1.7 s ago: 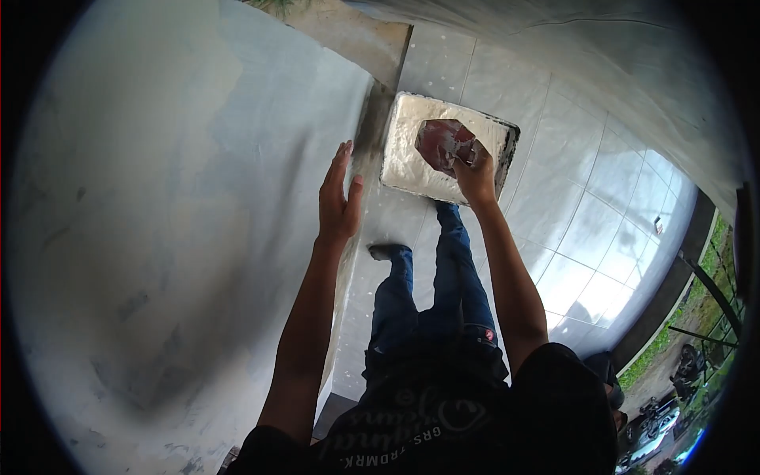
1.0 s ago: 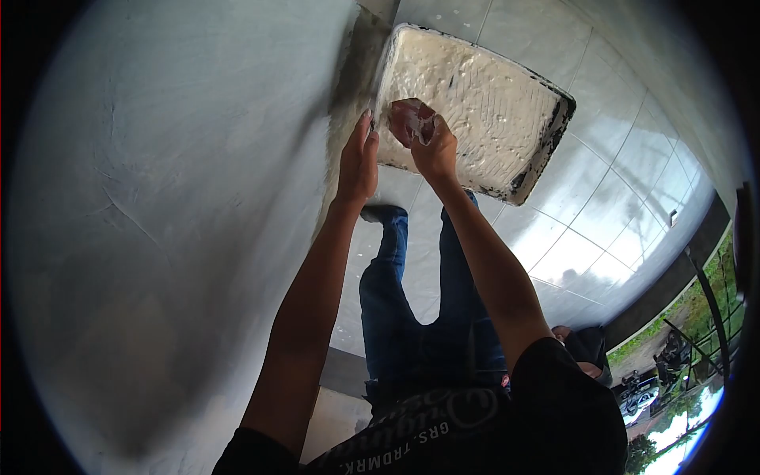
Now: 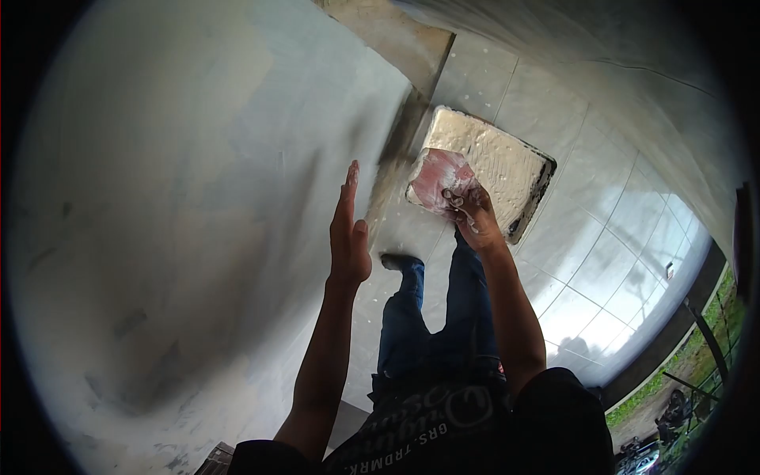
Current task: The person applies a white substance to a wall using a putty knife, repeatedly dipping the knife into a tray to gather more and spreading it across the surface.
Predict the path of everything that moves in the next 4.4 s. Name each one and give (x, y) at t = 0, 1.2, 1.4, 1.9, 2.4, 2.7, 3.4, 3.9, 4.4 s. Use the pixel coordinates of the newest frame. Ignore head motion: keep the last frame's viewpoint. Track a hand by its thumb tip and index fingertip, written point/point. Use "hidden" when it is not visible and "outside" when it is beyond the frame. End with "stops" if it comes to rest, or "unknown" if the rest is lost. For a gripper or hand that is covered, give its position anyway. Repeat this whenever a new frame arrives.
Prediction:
red putty knife: (441, 179) hidden hidden hidden hidden (33, 286) (36, 265) hidden hidden
left hand: (370, 226)/(360, 180) (156, 461)/(110, 467) (156, 458)/(109, 463) (153, 454)/(106, 457) unknown

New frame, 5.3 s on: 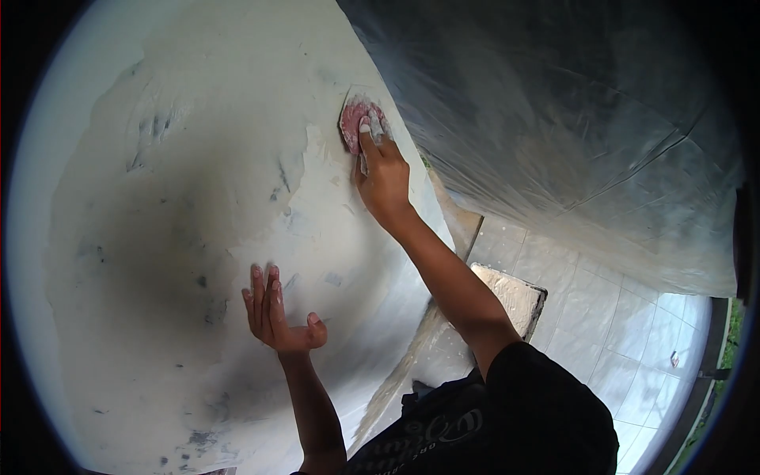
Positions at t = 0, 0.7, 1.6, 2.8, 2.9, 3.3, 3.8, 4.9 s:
red putty knife: (357, 119) (365, 171) (391, 131) (353, 255) (367, 254) (348, 163) (324, 174) (312, 227)
right hand: (368, 164)/(370, 134) (372, 204)/(372, 179) (387, 169)/(394, 145) (367, 280)/(364, 255) (377, 281)/(376, 256) (349, 212)/(352, 185) (329, 222)/(332, 193) (325, 269)/(323, 239)

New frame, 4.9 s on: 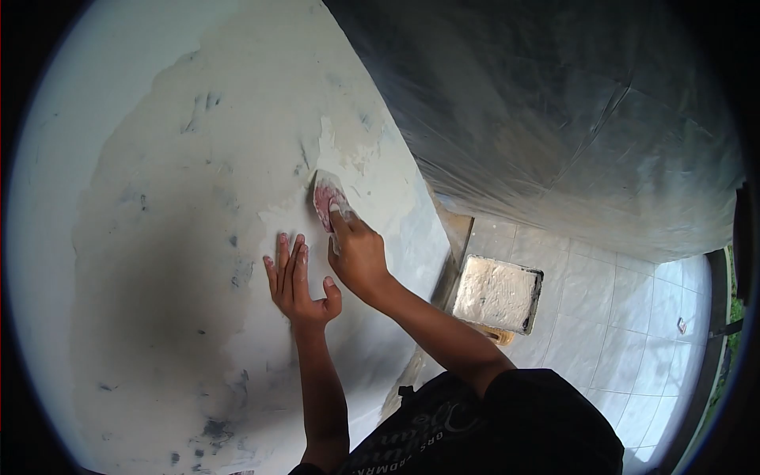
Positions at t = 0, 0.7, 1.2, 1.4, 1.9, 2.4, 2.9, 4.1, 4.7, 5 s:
red putty knife: (328, 199) (355, 222) (389, 152) (371, 149) (372, 156) (369, 157) (344, 131) (342, 125) (325, 119) (349, 226)
left hand: (322, 275)/(302, 242) (315, 263)/(306, 236) stops
right hand: (340, 237)/(337, 209) (367, 241)/(368, 213) (393, 176)/(396, 156) (370, 181)/(374, 157) (369, 192)/(373, 166) (367, 195)/(368, 170) (346, 173)/(348, 144) (349, 164)/(348, 138) (334, 162)/(332, 129) (360, 256)/(356, 227)

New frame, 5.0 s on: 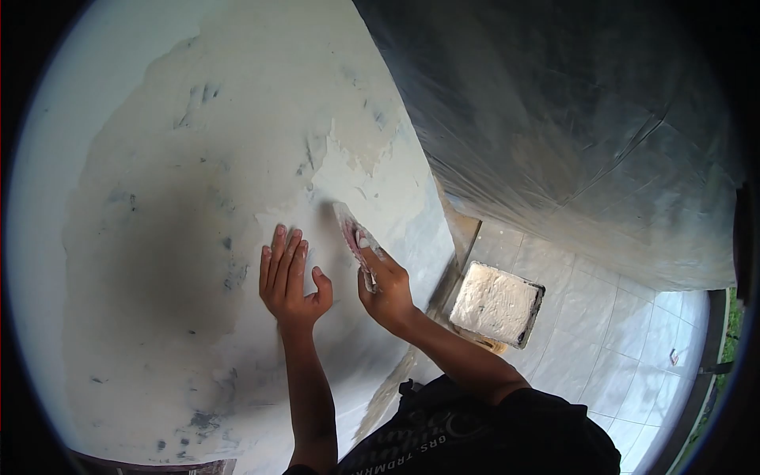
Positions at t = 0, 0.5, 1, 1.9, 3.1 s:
red putty knife: (351, 233) (357, 88) (363, 229) (334, 133) (363, 119)
right hand: (360, 265)/(359, 235) (361, 128)/(363, 98) (376, 263)/(373, 233) (343, 181)/(342, 148) (367, 167)/(368, 138)

